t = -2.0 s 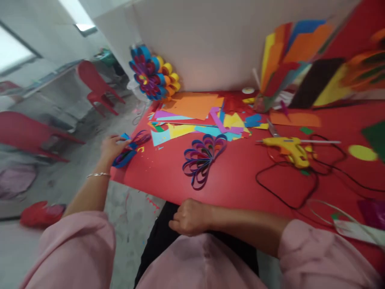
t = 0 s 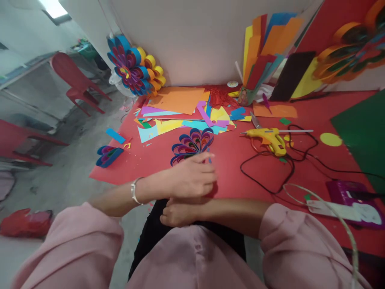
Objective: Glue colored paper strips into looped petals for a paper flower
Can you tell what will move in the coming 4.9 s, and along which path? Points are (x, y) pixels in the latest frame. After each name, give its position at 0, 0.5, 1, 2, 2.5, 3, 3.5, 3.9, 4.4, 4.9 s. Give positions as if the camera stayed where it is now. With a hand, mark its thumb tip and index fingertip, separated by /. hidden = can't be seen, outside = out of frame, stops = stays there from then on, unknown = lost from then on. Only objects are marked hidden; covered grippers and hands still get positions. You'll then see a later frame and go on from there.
looped paper petal with red center: (210, 162) (209, 167) (207, 173) (207, 173) (205, 172) (204, 172) (216, 178) (214, 179) (220, 167) (223, 163)
looped blue and purple paper petal: (112, 158) (112, 158) (112, 158) (112, 158) (112, 158) (117, 160) (195, 180) (202, 177) stops
looped blue and purple paper petal: (106, 152) (106, 152) (106, 152) (99, 152) (109, 150) (109, 156) (185, 168) (186, 172) (189, 172) (189, 170)
left hand: (216, 180)/(207, 183) (217, 205)/(225, 195) (201, 199)/(206, 179) (102, 151)/(102, 148) (113, 147)/(109, 152) (115, 157)/(111, 160) (186, 175)/(185, 178) (193, 183)/(189, 175) (203, 195)/(197, 178) (197, 186)/(191, 173)

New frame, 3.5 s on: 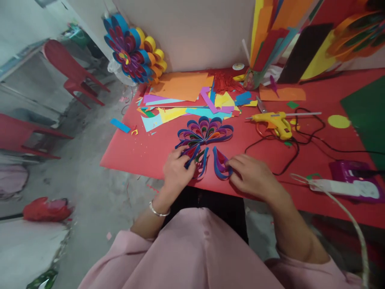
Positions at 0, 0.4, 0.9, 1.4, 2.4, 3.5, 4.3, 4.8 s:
looped paper petal with red center: (221, 163) (219, 164) (225, 152) (228, 149) stops
looped blue and purple paper petal: (202, 163) (210, 158) (210, 158) (210, 158) (210, 153) stops
left hand: (192, 160)/(191, 163) (199, 168)/(195, 160) (209, 178)/(203, 162) (203, 170)/(198, 158) (190, 160)/(182, 148) (192, 171)/(191, 159) (194, 172)/(192, 160) (188, 139)/(189, 130)
right hand: (233, 170)/(226, 167) (217, 176)/(224, 158) (230, 163)/(224, 154) (233, 159)/(230, 147) (214, 170)/(210, 157) (213, 174)/(214, 162) (206, 174)/(210, 158) (206, 174)/(211, 158)

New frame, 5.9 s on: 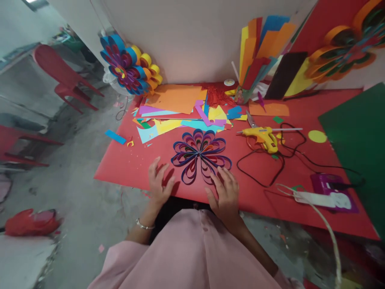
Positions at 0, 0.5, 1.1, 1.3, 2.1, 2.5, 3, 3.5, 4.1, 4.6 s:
looped paper petal with red center: (219, 162) (219, 162) (216, 163) (214, 164) (213, 168) stops
looped blue and purple paper petal: (208, 170) (208, 170) (208, 170) (208, 170) (208, 170) (208, 170) (208, 170) (195, 170) hidden hidden
left hand: (173, 176)/(169, 164) (189, 181)/(176, 162) (174, 164)/(169, 152) (175, 160)/(172, 149) (189, 180)/(189, 170) (191, 182)/(191, 170) (176, 179)/(177, 172) (175, 178)/(178, 172) (172, 177)/(175, 170) (172, 177)/(176, 171)
right hand: (208, 187)/(211, 174) (209, 186)/(212, 175) (216, 175)/(225, 159) (215, 180)/(222, 164) (218, 183)/(220, 170) (215, 185)/(220, 169) (205, 192)/(205, 176) (180, 191)/(180, 170) (174, 168)/(181, 149) (182, 162)/(191, 144)

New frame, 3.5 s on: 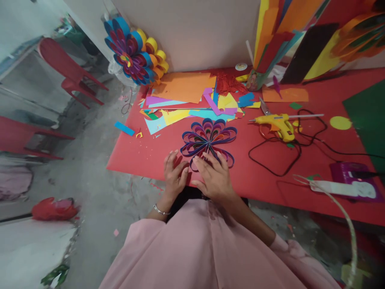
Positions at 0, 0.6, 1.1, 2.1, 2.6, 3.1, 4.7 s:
fan-shaped half flower of looped paper petals: (208, 134) (209, 132) (209, 131) (211, 132) (193, 141) (176, 140) (181, 140)
looped paper petal with red center: (225, 158) (225, 158) (225, 158) (225, 158) (225, 158) (197, 167) (224, 153)
looped blue and purple paper petal: (209, 157) hidden hidden (214, 161) (214, 161) (190, 165) hidden
looped blue and purple paper petal: (197, 161) (197, 161) (197, 161) (197, 161) (197, 161) (175, 166) hidden
left hand: (186, 168)/(188, 162) (182, 166)/(185, 160) (183, 166)/(186, 161) (193, 134)/(188, 128) (172, 145)/(174, 141) (205, 194)/(209, 185) (216, 153)/(215, 159)
right hand: (191, 180)/(191, 159) (185, 158)/(190, 139) (192, 152)/(200, 133) (234, 146)/(239, 134) (208, 135)/(211, 127) (196, 126)/(198, 118) unknown

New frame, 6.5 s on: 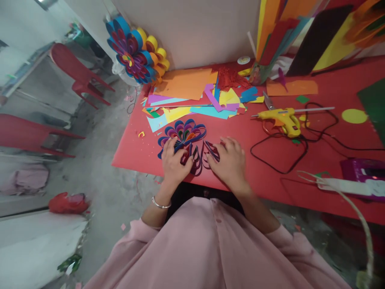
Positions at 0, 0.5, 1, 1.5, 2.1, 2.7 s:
looped paper petal with red center: (214, 150) (214, 139) (229, 138) stops
looped blue and purple paper petal: (206, 158) (211, 145) (219, 144) stops
looped blue and purple paper petal: (194, 160) (195, 162) (199, 169) (216, 168) (218, 174) (216, 177)
left hand: (190, 156)/(187, 154) (191, 155)/(189, 158) (194, 159)/(194, 162) (213, 163)/(214, 163) (215, 167)/(216, 168) (216, 168)/(219, 168)
right hand: (209, 154)/(213, 147) (216, 143)/(216, 140) (212, 159)/(211, 152) (225, 164)/(223, 158) (227, 168)/(227, 157) (226, 168)/(225, 158)

